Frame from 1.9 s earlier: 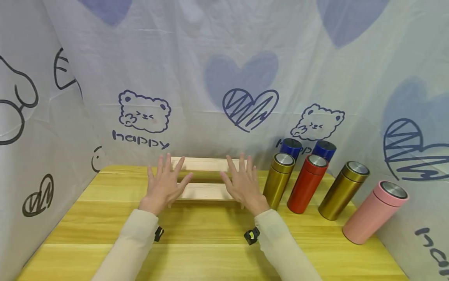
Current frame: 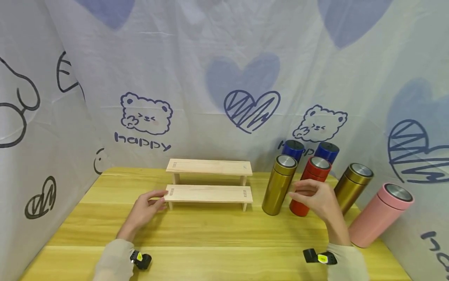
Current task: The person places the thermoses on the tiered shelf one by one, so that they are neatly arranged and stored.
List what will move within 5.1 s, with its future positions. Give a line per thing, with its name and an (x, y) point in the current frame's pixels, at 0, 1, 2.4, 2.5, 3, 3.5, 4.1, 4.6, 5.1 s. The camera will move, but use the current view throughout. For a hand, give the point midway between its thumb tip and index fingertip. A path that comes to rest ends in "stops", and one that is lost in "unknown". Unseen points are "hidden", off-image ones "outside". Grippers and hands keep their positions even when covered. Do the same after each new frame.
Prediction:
gold thermos: (279, 185) (279, 185) (274, 186) (274, 186) (269, 177) (257, 160) (239, 143) (222, 138) (208, 137)
right hand: (286, 187) (278, 187) (272, 188) (272, 187) (267, 179) (256, 162) (238, 148) (222, 144) (209, 143)

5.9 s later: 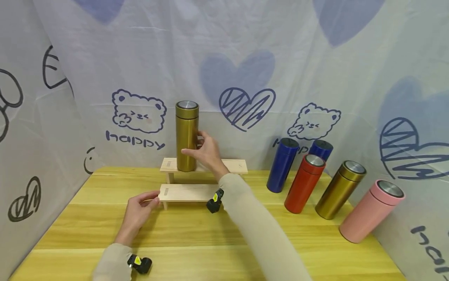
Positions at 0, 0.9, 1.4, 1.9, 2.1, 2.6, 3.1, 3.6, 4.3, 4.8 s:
gold thermos: (187, 137) (179, 135) stops
right hand: (189, 141) (181, 140) (181, 140) (181, 140) (181, 139) (185, 143) (194, 149) (211, 152) (235, 161) (249, 172)

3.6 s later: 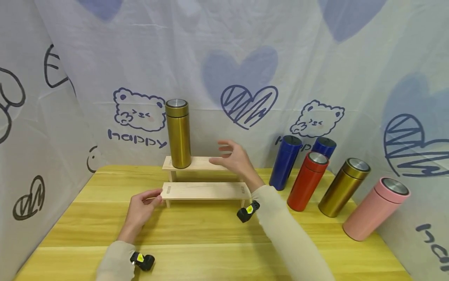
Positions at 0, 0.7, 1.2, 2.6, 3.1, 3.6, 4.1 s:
right hand: (213, 151) (237, 159) (251, 171) (304, 187) (307, 189) (306, 190) (302, 189)

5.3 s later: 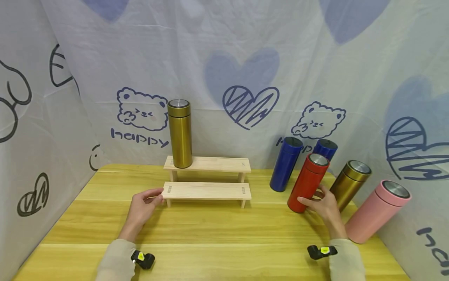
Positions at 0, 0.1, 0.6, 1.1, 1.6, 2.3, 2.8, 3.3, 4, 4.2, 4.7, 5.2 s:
red thermos: (307, 183) (307, 183) (303, 180) (294, 171) (279, 158) (263, 144) (243, 138) (229, 137) (219, 135) (217, 135) stops
right hand: (299, 188) (299, 188) (295, 185) (286, 176) (274, 166) (259, 153) (242, 148) (229, 146) (218, 145) (217, 144) stops

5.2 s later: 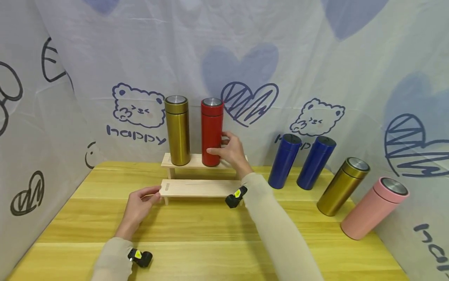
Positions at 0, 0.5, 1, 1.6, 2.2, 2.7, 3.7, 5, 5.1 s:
right hand: (212, 141) (213, 142) (213, 141) (227, 143) (250, 155) (269, 166) (280, 175) (279, 170) (278, 168)

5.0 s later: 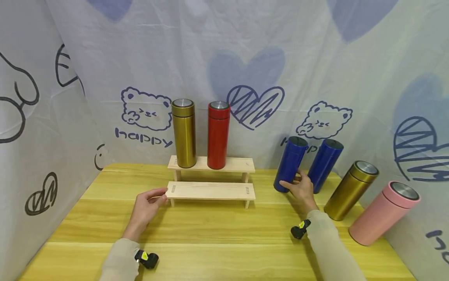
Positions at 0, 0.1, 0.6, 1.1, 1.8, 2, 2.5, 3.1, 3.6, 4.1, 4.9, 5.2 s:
blue thermos: (290, 165) (290, 164) (289, 156) (285, 151) (281, 142) (279, 139) (268, 136) (253, 136) (247, 136) stops
right hand: (284, 172) (284, 171) (283, 165) (280, 161) (276, 153) (275, 151) (263, 148) (250, 149) (245, 150) (244, 150) (281, 155) (298, 164)

